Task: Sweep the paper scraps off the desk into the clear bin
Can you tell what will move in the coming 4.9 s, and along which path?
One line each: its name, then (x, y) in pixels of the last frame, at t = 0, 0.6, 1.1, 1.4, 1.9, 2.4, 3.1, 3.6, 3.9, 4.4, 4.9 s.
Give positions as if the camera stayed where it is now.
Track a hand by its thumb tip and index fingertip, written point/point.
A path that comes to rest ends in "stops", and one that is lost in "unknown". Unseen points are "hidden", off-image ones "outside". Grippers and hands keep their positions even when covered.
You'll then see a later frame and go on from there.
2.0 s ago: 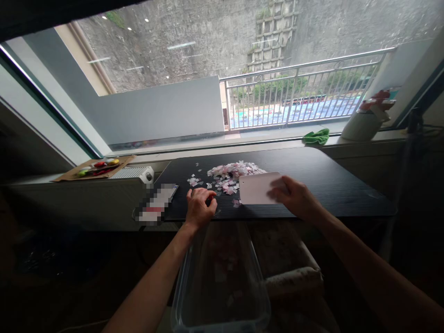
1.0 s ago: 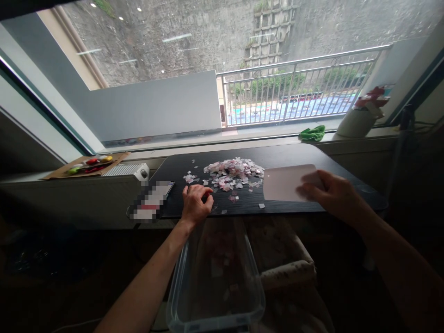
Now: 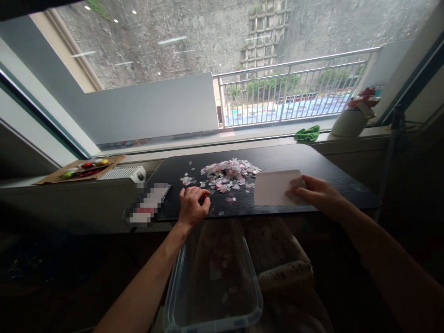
pale plastic scraper card: (278, 188) (245, 185) (242, 187) (240, 193) (242, 196) (240, 197) (232, 200) (233, 197) (232, 197) (232, 198) (238, 196)
left hand: (207, 198)/(210, 196) (207, 198)/(211, 196) (206, 198)/(211, 196) (205, 197)/(210, 195) (205, 197)/(209, 195) (205, 197)/(209, 195) (205, 197)/(209, 195) (205, 197)/(209, 195) (204, 197)/(209, 195) (204, 197)/(209, 195) (206, 203)/(209, 205)
right hand: (290, 188)/(287, 185) (254, 188)/(254, 185) (250, 192)/(252, 189) (249, 195)/(251, 193) (252, 198)/(252, 195) (249, 198)/(248, 195) (241, 201)/(241, 198) (242, 199)/(243, 198) (241, 199)/(243, 199) (242, 200)/(245, 200) (248, 198)/(250, 197)

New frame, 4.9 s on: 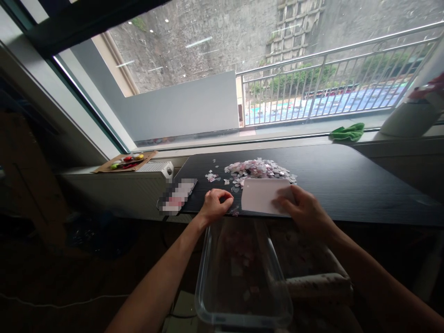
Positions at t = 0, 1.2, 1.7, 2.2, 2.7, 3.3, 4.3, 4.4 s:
pale plastic scraper card: (265, 196) (286, 187) (282, 193) (280, 199) (270, 204) (273, 201) (249, 184) (251, 182)
left hand: (230, 200)/(233, 202) (237, 223)/(240, 220) (233, 209)/(236, 205) (237, 217)/(239, 211) (238, 218)/(239, 216) (234, 217)/(235, 216) (214, 194)/(219, 193) (214, 194)/(219, 193)
right hand: (276, 199)/(278, 198) (295, 192)/(299, 194) (292, 197)/(295, 198) (293, 202)/(293, 203) (283, 206)/(282, 204) (284, 205)/(284, 205) (259, 187)/(259, 186) (259, 186)/(259, 184)

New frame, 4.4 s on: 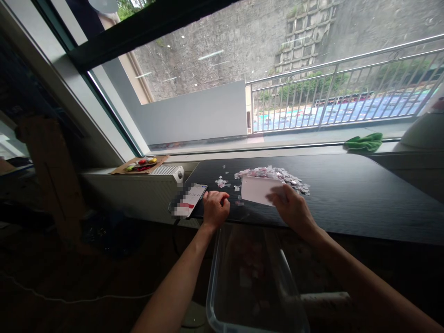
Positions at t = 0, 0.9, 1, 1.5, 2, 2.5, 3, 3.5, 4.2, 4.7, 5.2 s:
pale plastic scraper card: (262, 191) (280, 193) (295, 198) (316, 200) (258, 188) (264, 196) (256, 196) (258, 200) (307, 183) (341, 182) (329, 189)
pile of paper scraps: (270, 175) (258, 179) (262, 179) (264, 180) (271, 176) (268, 178) stops
left hand: (224, 201)/(229, 200) (224, 200)/(229, 200) (225, 201)/(230, 200) (225, 200)/(230, 200) (224, 201)/(229, 199) (225, 201)/(231, 200) (223, 208)/(228, 208) (228, 222)/(233, 220) (232, 209)/(235, 209) (239, 197)/(242, 194) (240, 197)/(243, 196)
right hand: (270, 195)/(270, 193) (290, 197)/(292, 196) (303, 201)/(306, 199) (328, 204)/(329, 204) (265, 193)/(268, 191) (274, 199)/(273, 196) (267, 199)/(266, 197) (267, 204)/(269, 203) (318, 190)/(318, 186) (353, 185)/(353, 184) (345, 191)/(343, 188)

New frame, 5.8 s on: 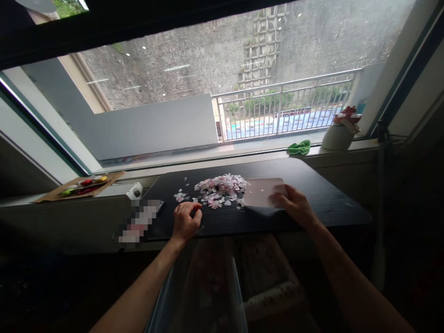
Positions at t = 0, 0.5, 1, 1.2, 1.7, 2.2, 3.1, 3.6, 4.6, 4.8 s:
pale plastic scraper card: (264, 192) (265, 193) (261, 196) (263, 196) (264, 193) (263, 197) (249, 199) (252, 200) (244, 208) (267, 201)
right hand: (273, 194)/(273, 191) (275, 194)/(274, 191) (269, 197)/(271, 192) (272, 197)/(272, 192) (273, 194)/(273, 190) (273, 196)/(272, 191) (258, 201)/(255, 196) (260, 203)/(258, 197) (255, 209)/(255, 206) (273, 206)/(275, 201)

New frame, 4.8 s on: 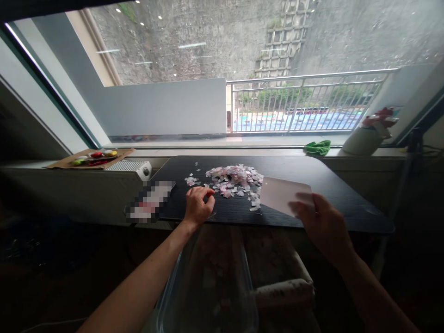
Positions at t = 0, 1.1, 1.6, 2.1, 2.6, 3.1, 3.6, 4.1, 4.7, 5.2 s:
pale plastic scraper card: (286, 197) (277, 198) (289, 195) (279, 198) (282, 203) (288, 207) (283, 209) (276, 202) (274, 202) (280, 204)
left hand: (211, 196)/(215, 196) (211, 196)/(215, 196) (211, 197)/(215, 196) (211, 196)/(214, 196) (211, 196)/(214, 196) (234, 213)/(237, 211) (245, 222)/(246, 222) (244, 222)/(248, 218) (243, 223)/(248, 216) (246, 227)/(251, 224)
right hand: (293, 203)/(294, 198) (288, 202)/(287, 196) (296, 202)/(296, 196) (292, 204)/(288, 197) (293, 208)/(291, 203) (300, 209)/(298, 206) (296, 211)/(293, 207) (287, 205)/(284, 200) (286, 204)/(284, 199) (292, 208)/(289, 204)

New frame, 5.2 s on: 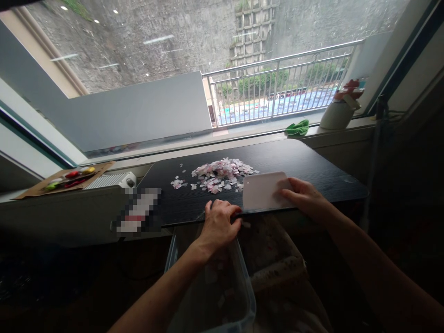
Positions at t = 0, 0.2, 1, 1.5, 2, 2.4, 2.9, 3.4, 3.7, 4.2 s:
pale plastic scraper card: (265, 191) (270, 189) (268, 180) (261, 188) (260, 191) (259, 191) (270, 177) (262, 180) (260, 181) (248, 186)
left hand: (237, 219)/(242, 215) (232, 209)/(235, 207) (234, 206)/(236, 204) (231, 203)/(235, 204) (230, 203)/(235, 204) (231, 203)/(235, 204) (231, 203)/(235, 205) (231, 202)/(235, 203) (231, 202)/(235, 203) (226, 199)/(231, 200)
right hand: (277, 192)/(274, 189) (283, 189)/(280, 186) (277, 180)/(277, 177) (270, 188)/(268, 183) (270, 190)/(268, 185) (267, 191)/(266, 186) (278, 178)/(278, 174) (271, 183)/(271, 180) (268, 183)/(269, 180) (257, 187)/(258, 186)

